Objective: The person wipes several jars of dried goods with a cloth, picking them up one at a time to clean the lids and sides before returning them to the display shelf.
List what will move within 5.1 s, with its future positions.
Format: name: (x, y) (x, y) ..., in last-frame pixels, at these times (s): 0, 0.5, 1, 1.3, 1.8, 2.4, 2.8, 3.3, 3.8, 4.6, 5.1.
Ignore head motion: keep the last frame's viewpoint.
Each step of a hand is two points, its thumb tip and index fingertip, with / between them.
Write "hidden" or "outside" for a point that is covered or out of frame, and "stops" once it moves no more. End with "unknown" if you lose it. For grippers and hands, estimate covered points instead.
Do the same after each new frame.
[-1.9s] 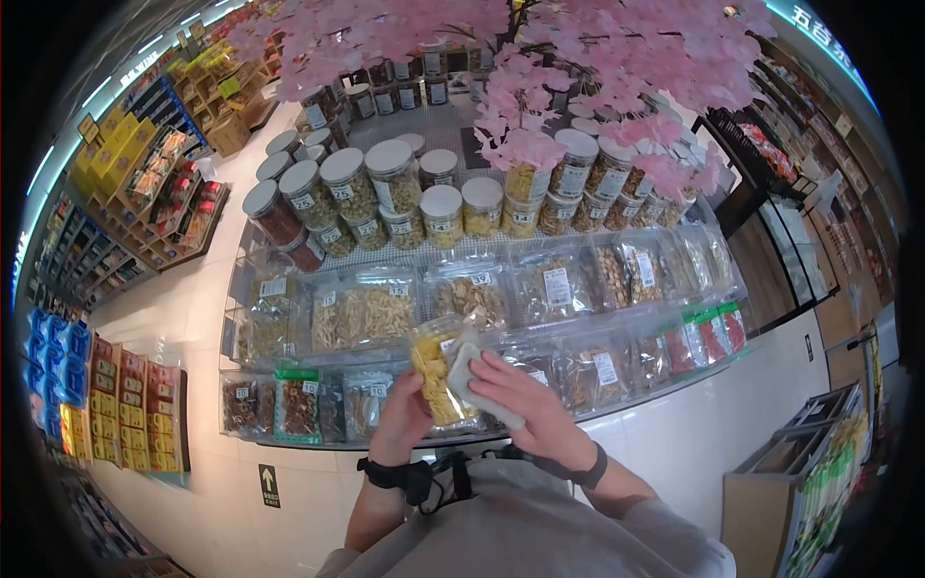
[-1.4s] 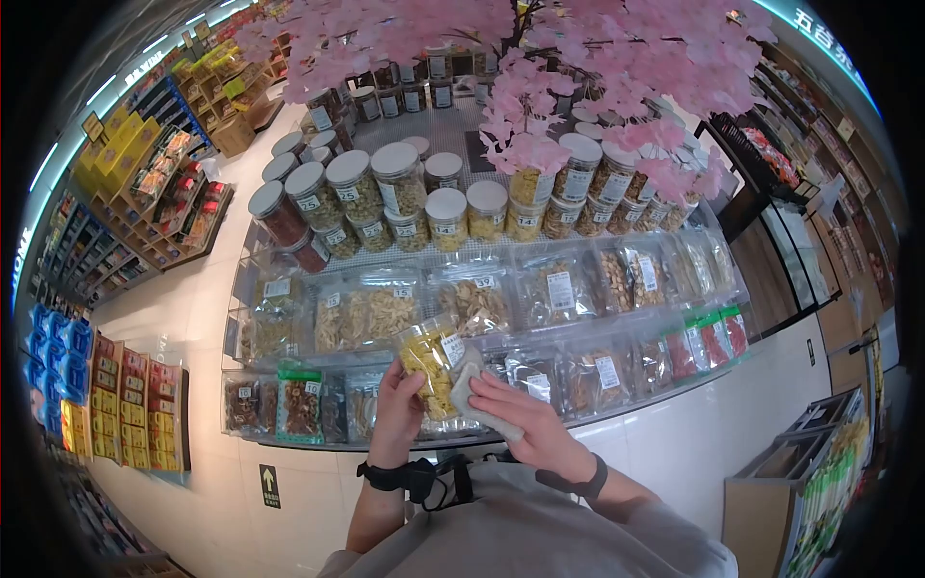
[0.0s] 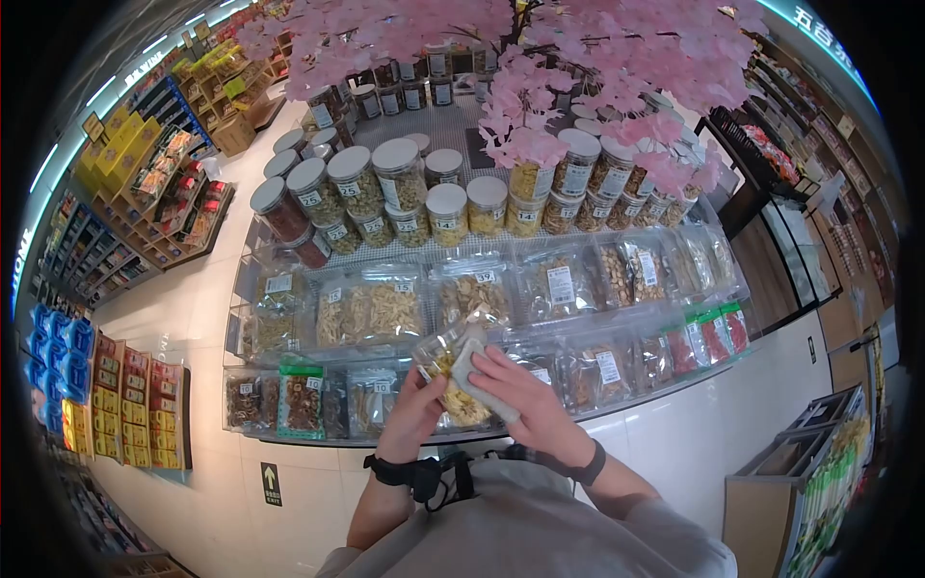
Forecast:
grey cleaning cloth: (477, 377) (472, 385) (488, 356) (469, 380) (468, 261) (451, 227) (446, 221) (420, 218) (398, 226) (406, 288) (393, 414)
white-lidded jar of yellow dried flowers: (455, 379) (437, 357) (420, 345) (426, 305) (446, 199) (445, 178) stops
white-lidded jar of greenish dried buds: (400, 176) (400, 176) (400, 176) (400, 176) (400, 176) (400, 176) (400, 176) (400, 176) (402, 174) (390, 236) (386, 353)
left hand: (440, 376)/(436, 351) (400, 342)/(441, 335) (388, 342)/(417, 326) (441, 324)/(395, 299) (453, 237)/(412, 190) (441, 224)/(419, 188) (420, 214)/(399, 192) (385, 179)/(374, 147) (410, 167)/(388, 125) (370, 250)/(334, 191) (339, 364)/(360, 329)
right hand: (508, 403)/(473, 377) (499, 419)/(462, 392) (510, 391)/(483, 355) (492, 388)/(464, 373) (473, 268)/(454, 248) (459, 235)/(445, 221) (454, 232)/(443, 213) (414, 228)/(409, 215) (401, 233)/(397, 216) (406, 295)/(390, 277) (410, 411)/(388, 397)

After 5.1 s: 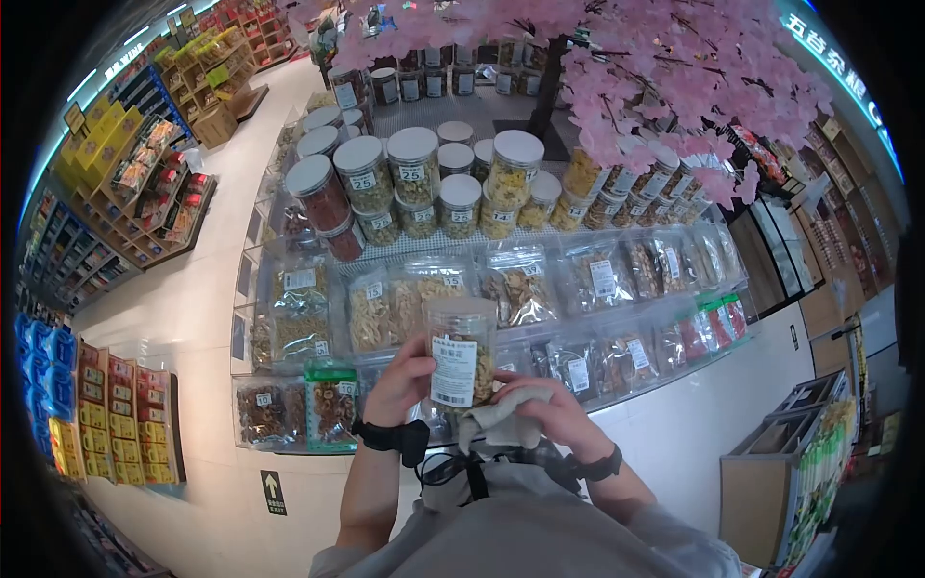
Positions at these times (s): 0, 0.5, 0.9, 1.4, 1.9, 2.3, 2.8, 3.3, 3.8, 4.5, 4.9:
grey cleaning cloth: (500, 416) (560, 374) (594, 396) (584, 407) (521, 404) (517, 381) (535, 372) (538, 354) (534, 346) (517, 393) (538, 394)
white-lidded jar of greenish dried buds: (461, 353) (513, 381) (528, 374) (527, 379) (470, 370) (478, 386) (494, 379) (497, 378) (495, 377) (469, 360) (482, 353)
left hand: (437, 370)/(449, 329) (512, 376)/(508, 352) (534, 377)/(529, 358) (532, 382)/(526, 363) (452, 376)/(457, 352) (453, 391)/(474, 371) (477, 389)/(480, 356) (478, 388)/(472, 356) (480, 387)/(475, 361) (467, 373)/(453, 339) (453, 379)/(477, 351)
right hand: (517, 411)/(494, 400) (573, 407)/(562, 383) (612, 415)/(598, 402) (600, 425)/(588, 416) (534, 430)/(518, 418) (524, 408)/(514, 377) (547, 401)/(535, 372) (551, 384)/(539, 356) (549, 379)/(535, 350) (534, 421)/(514, 407) (548, 409)/(537, 389)

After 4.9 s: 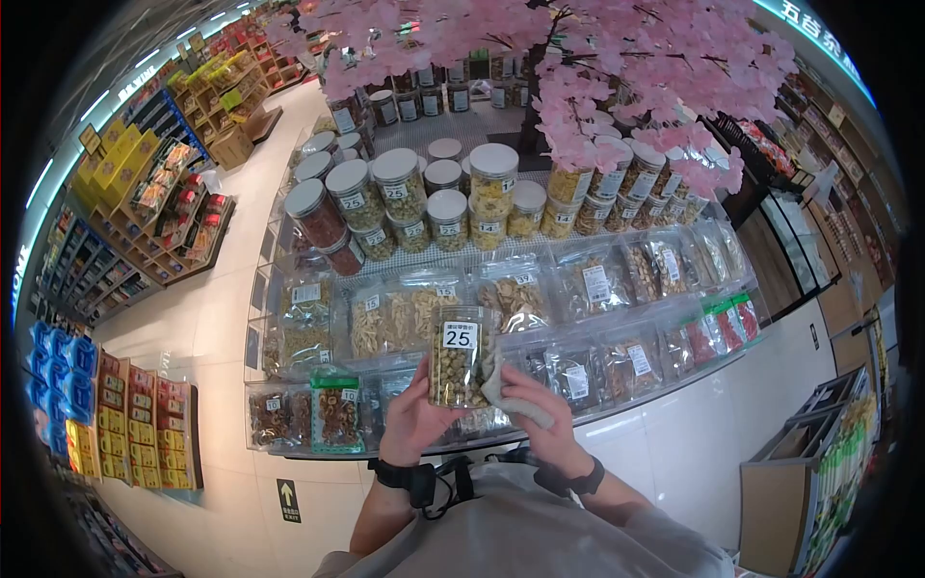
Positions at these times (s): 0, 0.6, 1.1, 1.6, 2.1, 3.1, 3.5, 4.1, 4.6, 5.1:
grey cleaning cloth: (506, 394) (469, 390) (478, 376) (484, 351) (500, 359) (492, 405) (471, 405) (478, 397) (520, 342) (472, 376)
white-lidded jar of greenish dried buds: (461, 357) (454, 369) (452, 362) (463, 368) (472, 372) (456, 387) (449, 370) (449, 362) (465, 371) (458, 390)
left hand: (423, 378)/(451, 354) (428, 385)/(439, 357) (425, 377)/(435, 349) (441, 380)/(434, 348) (454, 383)/(444, 341) (442, 386)/(451, 370) (437, 371)/(440, 358) (442, 364)/(434, 355) (485, 398)/(435, 357) (477, 411)/(434, 369)
right hand: (518, 410)/(503, 389) (496, 422)/(463, 407) (503, 410)/(482, 391) (506, 388)/(486, 362) (516, 386)/(499, 360) (522, 425)/(495, 411) (499, 435)/(471, 424) (483, 435)/(461, 416) (532, 368)/(521, 337) (510, 402)/(481, 389)

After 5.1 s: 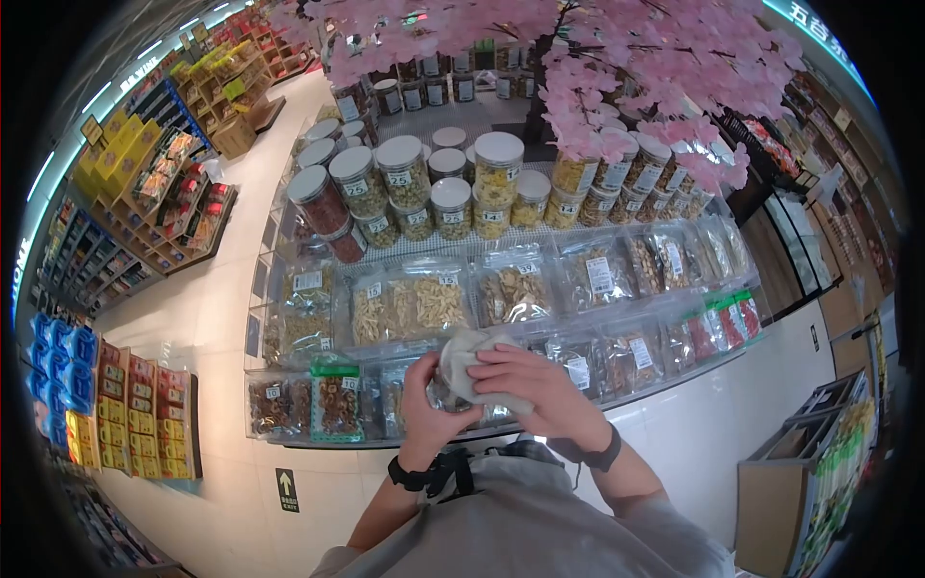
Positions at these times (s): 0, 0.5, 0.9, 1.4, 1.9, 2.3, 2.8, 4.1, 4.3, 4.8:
grey cleaning cloth: (474, 364) (503, 357) (514, 354) (488, 356) (498, 361) (518, 351) (447, 359) (462, 240) (462, 233) (461, 229)
white-lidded jar of greenish dried buds: (460, 379) (470, 378) (478, 379) (473, 375) (459, 367) (442, 345) (419, 334) (451, 191) (452, 178) (449, 170)
left hand: (479, 400)/(436, 357) (482, 408)/(446, 361) (487, 408)/(454, 359) (488, 402)/(447, 352) (472, 402)/(431, 350) (427, 362)/(422, 333) (388, 334)/(425, 324) (459, 214)/(422, 167) (459, 202)/(427, 173) (440, 213)/(434, 194)
right hand: (513, 390)/(484, 376) (523, 383)/(498, 370) (537, 382)/(512, 365) (516, 387)/(492, 374) (530, 391)/(501, 382) (527, 369)/(515, 346) (466, 397)/(438, 367) (470, 244)/(456, 231) (468, 237)/(455, 225) (461, 233)/(452, 220)

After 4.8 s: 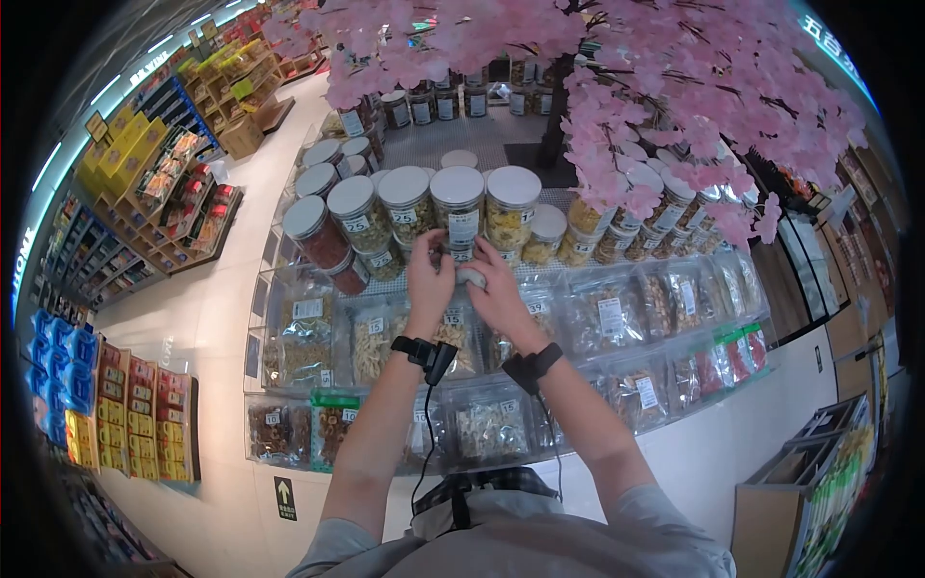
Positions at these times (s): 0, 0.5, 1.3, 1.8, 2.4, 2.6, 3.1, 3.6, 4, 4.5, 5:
grey cleaning cloth: (470, 276) (453, 271) (429, 264) (417, 355) (497, 393) (404, 434) (417, 444) (418, 430) (408, 435) (396, 460) (414, 439)
white-lidded jar of greenish dried buds: (408, 204) (408, 204) (411, 214) (393, 282) (401, 401) (404, 424) (404, 419) (413, 437) (410, 444) (389, 423) (392, 426)
left hand: (447, 256)/(441, 234) (422, 250)/(404, 224) (401, 256)/(390, 211) (396, 329)/(363, 287) (411, 431)/(371, 376) (432, 452)/(395, 400) (417, 449)/(368, 397) (425, 461)/(383, 414) (423, 465)/(385, 422) (407, 453)/(362, 405) (406, 456)/(367, 407)
right hand: (469, 280)/(460, 265) (456, 279)/(448, 263) (422, 271)/(410, 254) (425, 359)/(405, 343) (485, 423)/(476, 392) (432, 470)/(403, 449) (447, 478)/(416, 460) (448, 454)/(418, 428) (422, 454)/(406, 437) (414, 487)/(389, 477) (430, 467)/(410, 454)

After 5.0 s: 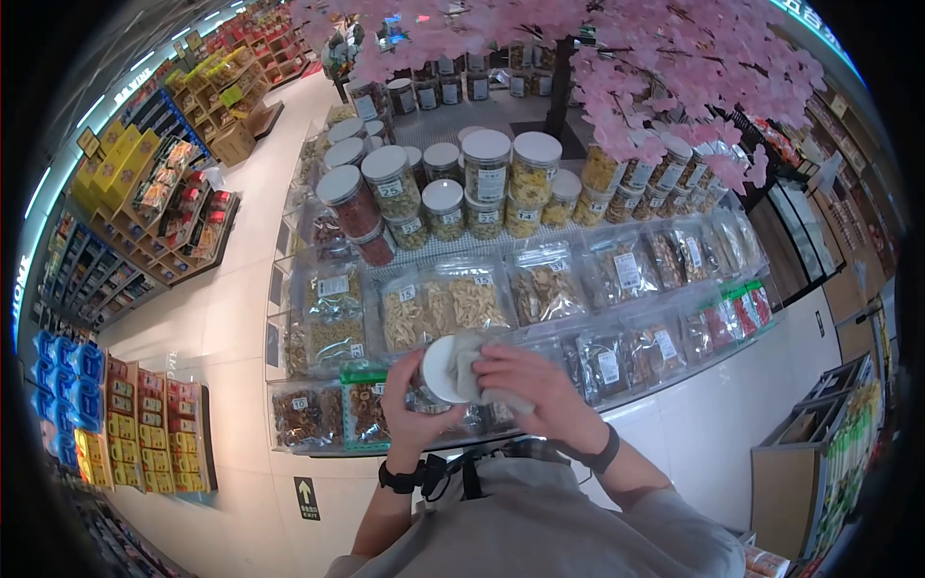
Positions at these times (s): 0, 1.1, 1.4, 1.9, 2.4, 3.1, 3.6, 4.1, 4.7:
grey cleaning cloth: (481, 370) (471, 363) (482, 364) (480, 355) (454, 359) (495, 350) (501, 337) (497, 341) (478, 364)
white-lidded jar of greenish dried buds: (444, 376) (449, 378) (444, 384) (448, 379) (435, 371) (446, 361) (469, 366) (472, 371) (446, 353)
left hand: (463, 402)/(422, 353) (425, 374)/(441, 350) (418, 381)/(441, 355) (436, 408)/(422, 351) (463, 400)/(441, 359) (420, 354)/(439, 337) (445, 375)/(454, 354) (453, 378)/(450, 352) (444, 362)/(431, 337)
right hand: (498, 398)/(479, 384) (495, 390)/(467, 369) (496, 385)/(471, 365) (497, 375)/(474, 343) (477, 379)/(454, 357) (510, 368)/(488, 339) (512, 362)/(495, 330) (508, 363)/(489, 337) (498, 395)/(473, 378)

